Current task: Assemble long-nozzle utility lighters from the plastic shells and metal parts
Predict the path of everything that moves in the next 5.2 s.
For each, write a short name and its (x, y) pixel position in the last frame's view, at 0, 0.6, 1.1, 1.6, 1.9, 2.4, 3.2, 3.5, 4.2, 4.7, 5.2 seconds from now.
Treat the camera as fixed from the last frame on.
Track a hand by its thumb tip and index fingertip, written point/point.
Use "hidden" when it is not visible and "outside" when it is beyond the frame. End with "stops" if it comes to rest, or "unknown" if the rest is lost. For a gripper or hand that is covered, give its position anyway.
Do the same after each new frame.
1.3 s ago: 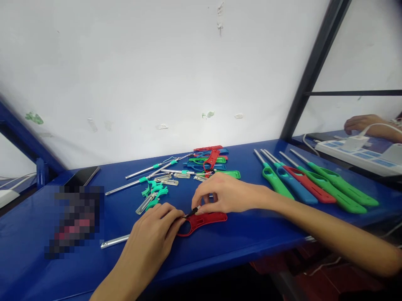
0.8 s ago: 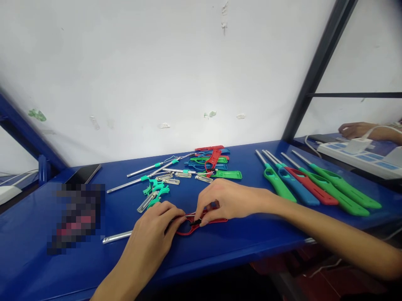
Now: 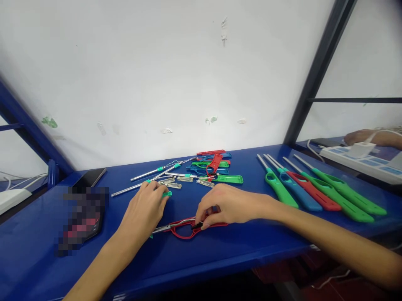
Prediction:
metal nozzle with green collar: (156, 230) (130, 239) (132, 239) (131, 243) (129, 246) (129, 246) (132, 238) (132, 235) (131, 235) (132, 235) (131, 239)
green plastic trigger: (167, 194) (184, 225) (187, 228) (189, 227) stops
left hand: (165, 194)/(168, 195) (158, 232)/(184, 214) (165, 231)/(186, 222) (176, 227)/(190, 222) (180, 227)/(190, 221) (178, 225)/(186, 225) (181, 223)/(189, 226) (176, 222)/(190, 223) (175, 220)/(190, 223) (176, 220)/(189, 222) (178, 226)/(191, 224)
right hand: (200, 231)/(196, 229) (200, 231)/(197, 227) (203, 229)/(201, 222) (201, 228)/(204, 223) (203, 222)/(205, 224) (203, 220)/(209, 227) (203, 226)/(209, 230) (202, 228)/(208, 233) (202, 225)/(207, 233) (202, 225)/(206, 232) (203, 222)/(207, 232)

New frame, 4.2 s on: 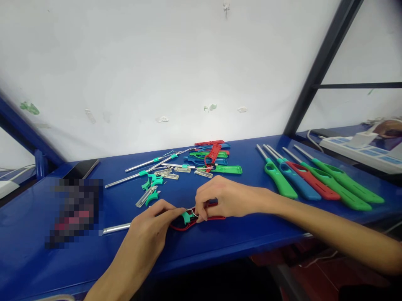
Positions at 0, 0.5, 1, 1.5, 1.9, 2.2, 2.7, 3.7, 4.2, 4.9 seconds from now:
left hand: (171, 211)/(187, 213) (173, 211)/(186, 212) (175, 217)/(188, 214) (184, 227)/(191, 215) (181, 227)/(190, 216) (182, 223)/(190, 214) stops
right hand: (199, 216)/(205, 224) (199, 215)/(204, 222) (201, 212)/(205, 222) (200, 215)/(203, 216) (191, 222)/(201, 211) (189, 223)/(199, 213) (191, 221)/(198, 216) (194, 217)/(199, 218) (193, 220)/(194, 218) (192, 221)/(194, 219)

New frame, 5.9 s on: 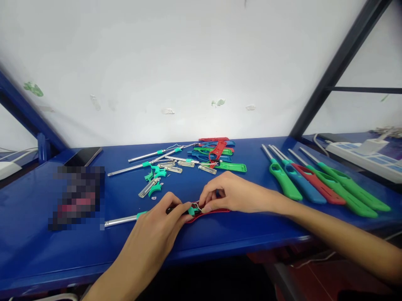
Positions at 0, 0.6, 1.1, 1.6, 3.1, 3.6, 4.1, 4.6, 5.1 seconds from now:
metal nozzle with green collar: (131, 219) (125, 230) (125, 227) (114, 234) (122, 228) (121, 229) (120, 230) (109, 231) (109, 231)
left hand: (187, 211)/(192, 207) (181, 213)/(190, 211) (185, 208)/(192, 208) (179, 211)/(183, 201) (178, 212)/(188, 205) (179, 213)/(188, 205) (178, 210)/(181, 207) (169, 210)/(176, 206) (166, 210)/(178, 211)
right hand: (200, 213)/(200, 211) (205, 219)/(206, 205) (203, 215)/(206, 204) (202, 200)/(197, 199) (201, 202)/(196, 207) (202, 201)/(195, 206) stops

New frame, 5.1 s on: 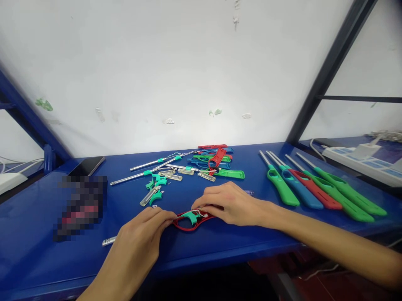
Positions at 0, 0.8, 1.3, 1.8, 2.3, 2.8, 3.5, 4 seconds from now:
clear fuel canister: (207, 176) (204, 174) (201, 177) (200, 178) (195, 184) (195, 189) (195, 187) (199, 186)
left hand: (166, 218)/(178, 219) (157, 208)/(168, 203) (166, 194)/(161, 188) (174, 188)/(167, 180) (173, 185)/(174, 186) (180, 188)/(184, 188) (176, 189)/(173, 200) (175, 188)/(169, 202)
right hand: (201, 209)/(193, 211) (205, 177)/(208, 178) (203, 176)/(205, 177) (204, 175)/(204, 176) (197, 186)/(193, 181) (196, 189)/(192, 184) (196, 190)/(193, 186) (197, 188)/(196, 185)

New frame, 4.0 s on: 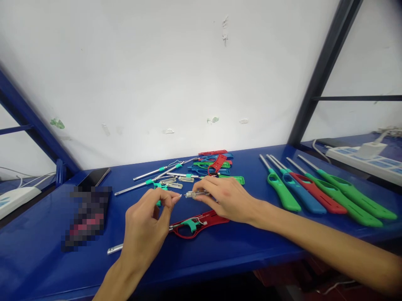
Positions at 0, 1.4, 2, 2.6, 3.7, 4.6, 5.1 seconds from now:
metal nozzle with green collar: (119, 247) (119, 247) (119, 247) (134, 242) (137, 243) stops
clear fuel canister: (197, 194) (197, 199) (196, 205) (205, 205) (205, 199) (204, 206) (202, 204)
left hand: (173, 197)/(168, 211) (176, 199)/(170, 222) (171, 202)/(164, 227) (186, 208)/(194, 210) (193, 214)/(197, 218) (193, 212)/(199, 215) (193, 212)/(199, 212)
right hand: (195, 197)/(195, 193) (190, 206)/(186, 198) (189, 214)/(188, 206) (201, 217)/(201, 214) (202, 211)/(197, 203) (204, 208)/(198, 206) (203, 207)/(197, 205)

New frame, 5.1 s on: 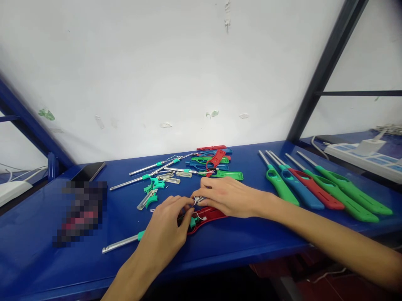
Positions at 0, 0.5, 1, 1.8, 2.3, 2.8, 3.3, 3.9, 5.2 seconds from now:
clear fuel canister: (200, 200) (200, 200) (200, 201) (201, 202) (199, 202) (199, 202) (199, 203) (199, 203) (214, 206)
left hand: (191, 207)/(196, 208) (190, 206)/(195, 209) (190, 205)/(195, 209) (190, 205)/(196, 208) (191, 204)/(194, 210) (191, 205)/(194, 209) (190, 205)/(194, 211) (191, 205)/(195, 211) (196, 226)/(198, 219)
right hand: (201, 203)/(195, 200) (202, 200)/(195, 198) (203, 201)/(195, 199) (203, 202)/(199, 202) (202, 202)/(197, 201) (202, 201)/(197, 201) (204, 200)/(197, 201) (204, 202)/(199, 202) (210, 217)/(205, 213)

